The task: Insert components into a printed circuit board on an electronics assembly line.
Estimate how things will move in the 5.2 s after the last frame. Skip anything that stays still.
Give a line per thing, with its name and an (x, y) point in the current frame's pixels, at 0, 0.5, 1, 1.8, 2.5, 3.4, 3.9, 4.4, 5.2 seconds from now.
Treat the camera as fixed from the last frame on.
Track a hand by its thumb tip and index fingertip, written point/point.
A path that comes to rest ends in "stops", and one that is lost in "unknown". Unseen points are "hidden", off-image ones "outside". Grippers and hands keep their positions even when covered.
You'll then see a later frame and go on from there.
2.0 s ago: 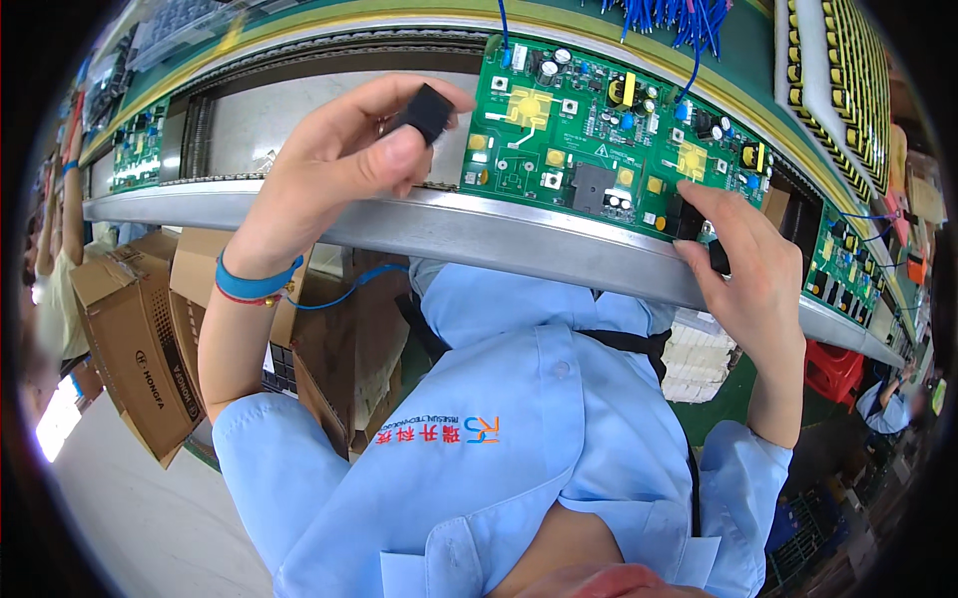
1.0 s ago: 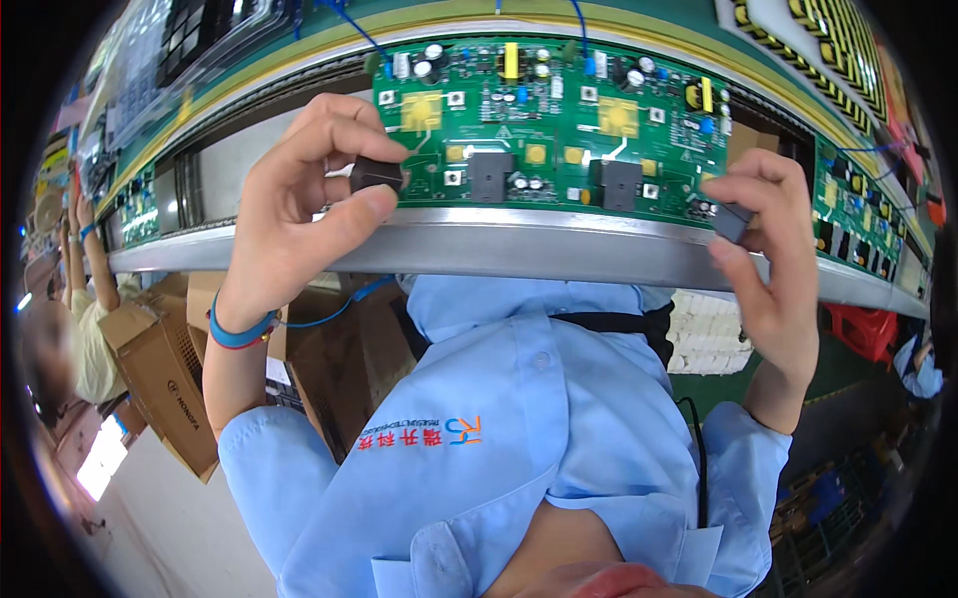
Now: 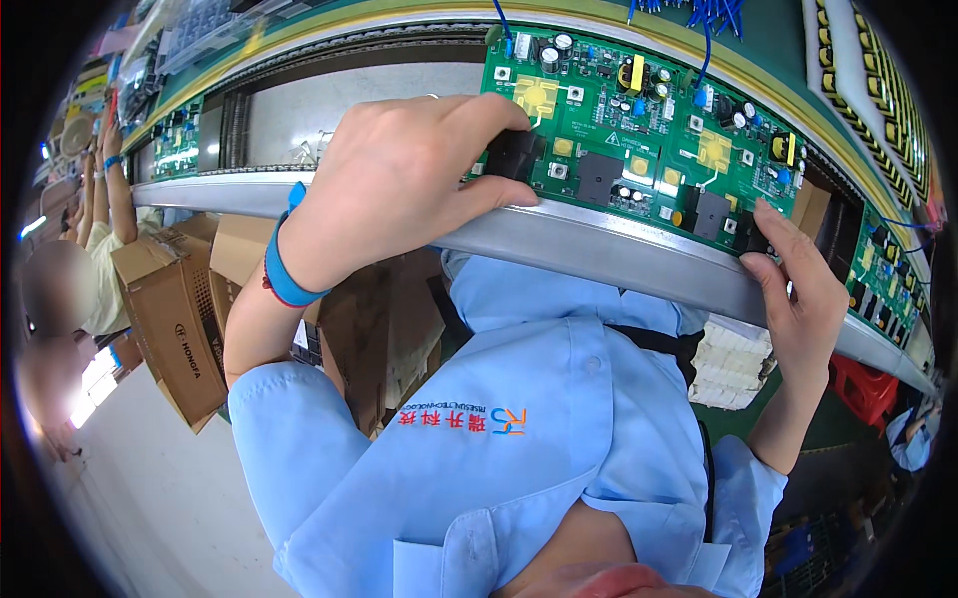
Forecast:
green circuit board panel: (653, 138) (653, 138) (653, 138) (772, 204) (845, 241) (902, 274) (898, 286) stops
green circuit board panel: (175, 142) (175, 142) (175, 142) (175, 142) (175, 142) (204, 127) (196, 152) (304, 114) (644, 137)
black cube relay: (753, 235) (739, 231) (739, 235) (829, 281) (829, 281) hidden hidden hidden hidden
left hand: (513, 189)/(516, 121) (508, 207)/(505, 130) (495, 141)/(470, 100) (661, 167)/(619, 158) (665, 147)/(642, 137) (166, 186)/(159, 184) (170, 171)/(166, 165) (217, 166)/(224, 148) (591, 30)/(622, 33)
right hand: (753, 259)/(760, 213) (744, 258)/(755, 215) (745, 261)/(759, 222) (610, 254)/(611, 200) (738, 267)/(742, 242) (857, 278)/(860, 269) (899, 226)/(892, 185) unknown

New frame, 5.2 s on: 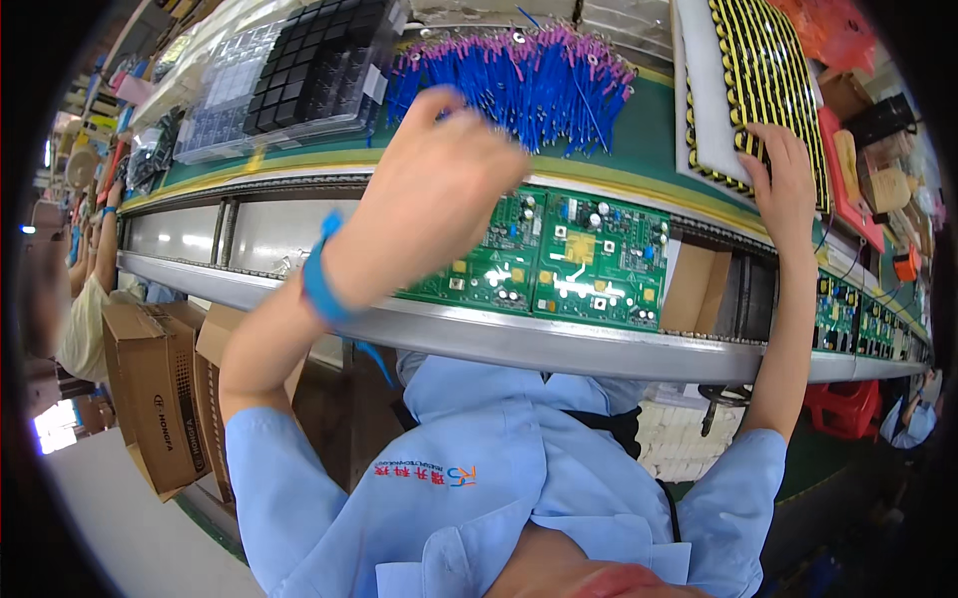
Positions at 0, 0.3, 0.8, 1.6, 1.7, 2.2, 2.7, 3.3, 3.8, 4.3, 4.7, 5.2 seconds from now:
yellow and black transformer: hidden (753, 152) (648, 227) stops
yellow and black transformer: hidden hidden (672, 234) (690, 218) (694, 219) (696, 220) (661, 212) (513, 203) (514, 202) (502, 200) stops
blue wire with ring terminal: hidden hidden hidden (564, 181) (567, 195) (565, 177) (561, 156) stops
blue wire with ring terminal: hidden hidden hidden hidden hidden hidden (545, 144) (418, 163) (420, 167) (416, 195) hidden hidden
left hand: (483, 179)/(504, 178) (579, 101)/(587, 96) (585, 74)/(604, 70) (545, 171)/(548, 170) (553, 182)/(552, 183) (563, 185)/(553, 183) (563, 154)/(605, 111) (405, 157)/(397, 154) (409, 153)/(399, 152) (419, 166)/(410, 177) (408, 175)/(414, 175) (427, 171)/(424, 168)
right hand: (750, 153)/(754, 126) (745, 166)/(752, 138) (654, 246)/(656, 214) (666, 230)/(667, 194) (669, 230)/(671, 191) (678, 230)/(679, 199) (642, 235)/(636, 208) (525, 214)/(490, 169) (527, 217)/(488, 166) (488, 289)/(458, 226) (384, 394)/(344, 343) (302, 416)/(282, 376)

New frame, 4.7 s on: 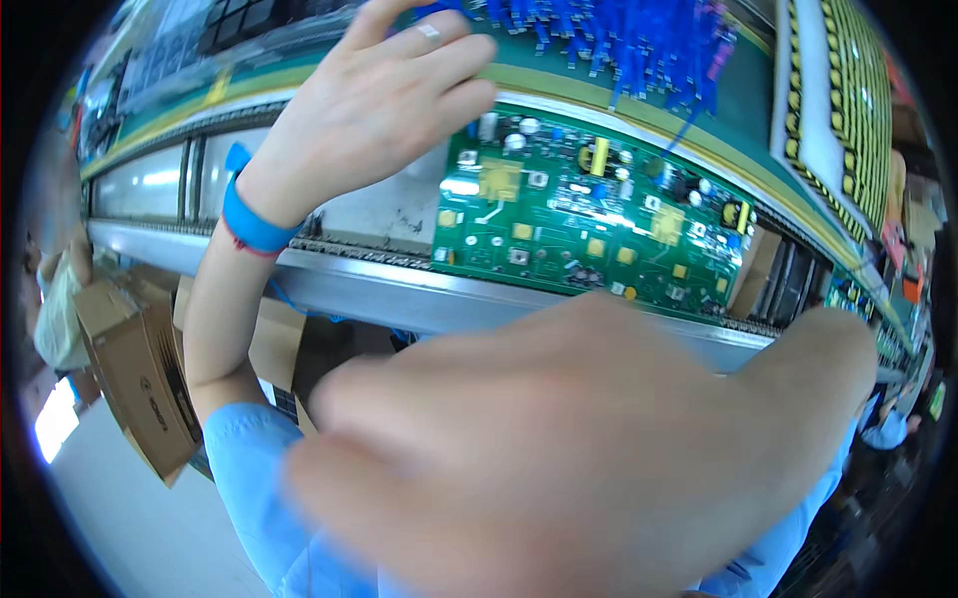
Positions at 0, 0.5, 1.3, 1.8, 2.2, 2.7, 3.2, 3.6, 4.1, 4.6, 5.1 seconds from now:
black cube relay: hidden hidden hidden hidden (702, 203) (651, 279) stops
black cube relay: hidden hidden hidden hidden (751, 221) (742, 251) (734, 275) (728, 291) (728, 287) (697, 287) (691, 284)
black cube relay: hidden hidden hidden hidden hidden (537, 239) (530, 246) (539, 254) (550, 265) stops
black cube relay: hidden hidden hidden hidden (255, 49) (466, 217) (460, 221) (455, 223) (449, 227) (428, 212) (450, 206)
left hand: (445, 103)/(456, 104) (475, 99)/(470, 95) outside unknown
right hand: (462, 458)/(398, 405) (376, 537)/(320, 478) outside unknown

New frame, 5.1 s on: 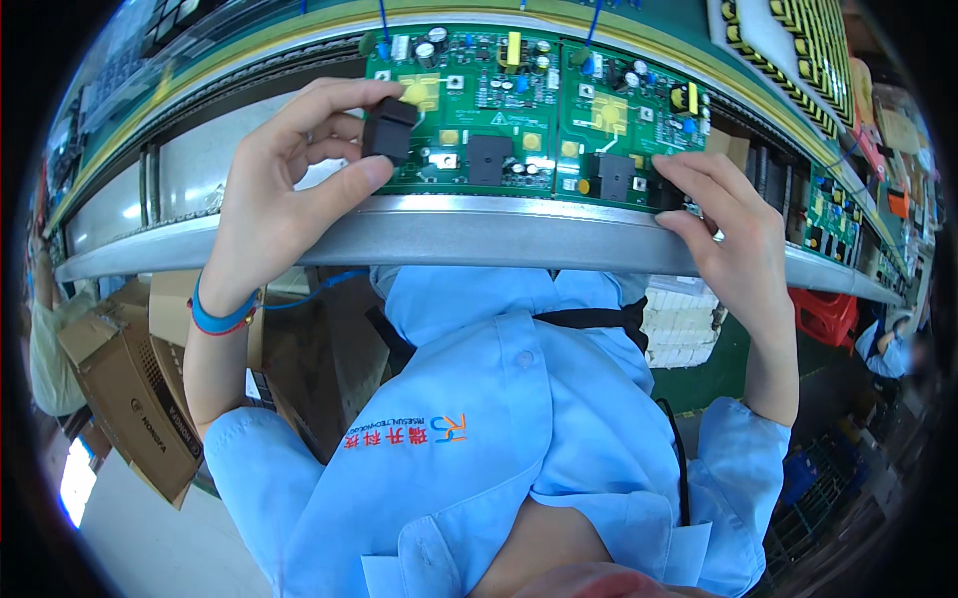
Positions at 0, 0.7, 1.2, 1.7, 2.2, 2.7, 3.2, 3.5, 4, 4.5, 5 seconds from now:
green circuit board panel: (551, 117) (551, 117) (561, 111) (713, 152) (754, 178) (777, 185) (809, 203) (821, 212) (840, 236) (870, 248) (870, 248)
black cube relay: (666, 190) (836, 247) (836, 247) (836, 247) (836, 247) (836, 247) (836, 247) (836, 247) hidden hidden hidden
black cube relay: (389, 130) (411, 166) (423, 160) (423, 160) (423, 160) (423, 160) (423, 160) (423, 160) hidden hidden hidden
left hand: (386, 172)/(393, 91) (386, 197)/(420, 136) (360, 126)/(369, 116) (550, 129)/(562, 123) (545, 151)/(569, 135) (543, 165)/(566, 149) (545, 178)/(564, 162) (560, 154)/(602, 126) unknown
right hand: (670, 217)/(663, 168) (694, 191)/(693, 147) (662, 229)/(659, 195) (576, 249)/(560, 200) (639, 223)/(632, 184) (673, 217)/(667, 192) (725, 219)/(717, 199) (748, 223)/(741, 200) (800, 240)/(799, 229) (788, 136)/(791, 123) (718, 38)/outside

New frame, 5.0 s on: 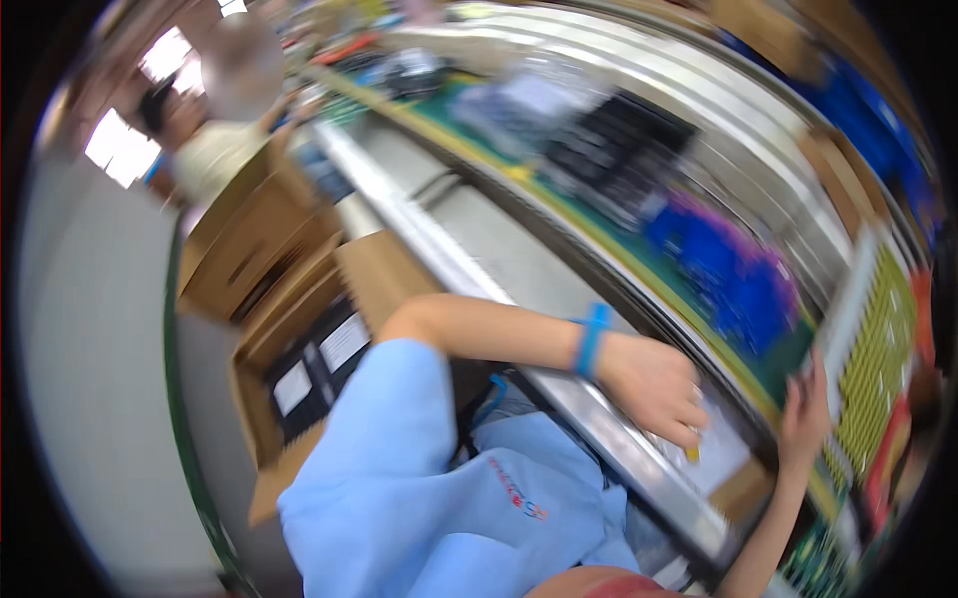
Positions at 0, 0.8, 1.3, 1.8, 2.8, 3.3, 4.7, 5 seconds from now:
green circuit board panel: (344, 109) (344, 109) (344, 109) (395, 162) (621, 344) (673, 393) stops
left hand: (666, 437)/(682, 431) (769, 288)/(783, 276) (339, 139)/(338, 135) (349, 162)/(348, 148) (502, 330)/(542, 302) (637, 320)/(675, 290) (636, 118)/(676, 95) (663, 158)/(679, 137)
right hand: (796, 382)/(815, 349) (822, 371)/(836, 341) (831, 361)/(842, 334) (830, 362)/(841, 337) (806, 356)/(812, 335) (767, 253)/(765, 225) (790, 197)/(782, 174) (694, 450)/(710, 410)

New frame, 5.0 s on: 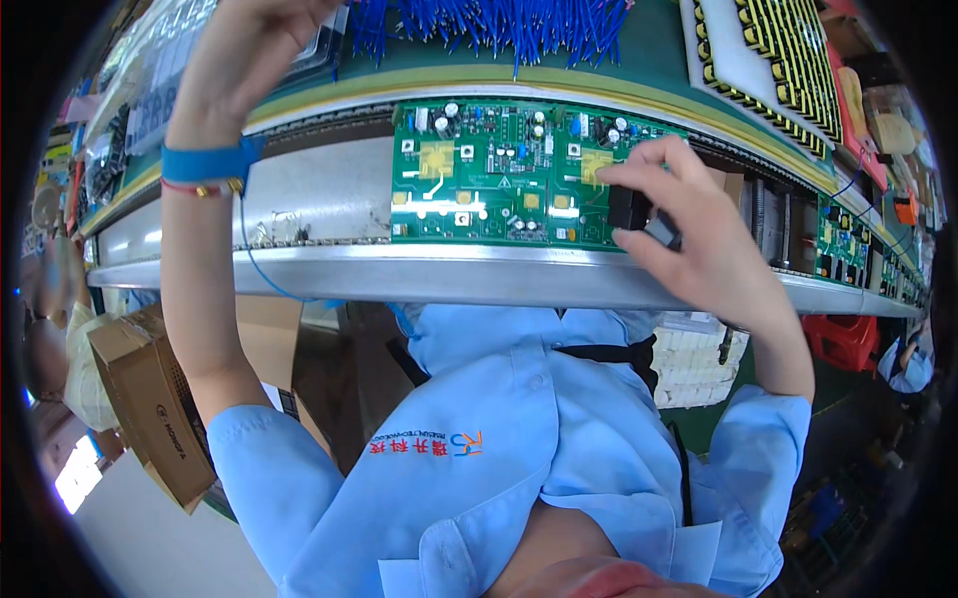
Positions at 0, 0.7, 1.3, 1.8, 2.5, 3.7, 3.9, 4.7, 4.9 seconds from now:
black cube relay: (629, 206) (612, 228) stops
black cube relay: (669, 224) (673, 199) (676, 180) (698, 231) (662, 230) stops
black cube relay: hidden (469, 159) (506, 216) (504, 219) (507, 211) stops
black cube relay: hidden (416, 171) (452, 205) (481, 233) (447, 169) (449, 214) (444, 206) stops
left hand: outside (475, 201)/(491, 144) (490, 232)/(521, 188) (492, 245)/(531, 194) (468, 203)/(473, 127) (420, 230)/(454, 188) (419, 66)/(465, 44) outside outside
right hand: (633, 225)/(619, 169) (621, 253)/(586, 178) (649, 214)/(655, 163) (686, 257)/(675, 205) (663, 255)/(657, 206) (718, 117)/(711, 94) (742, 76)/(737, 53) (765, 59)/(767, 30) (762, 59)/(762, 30)

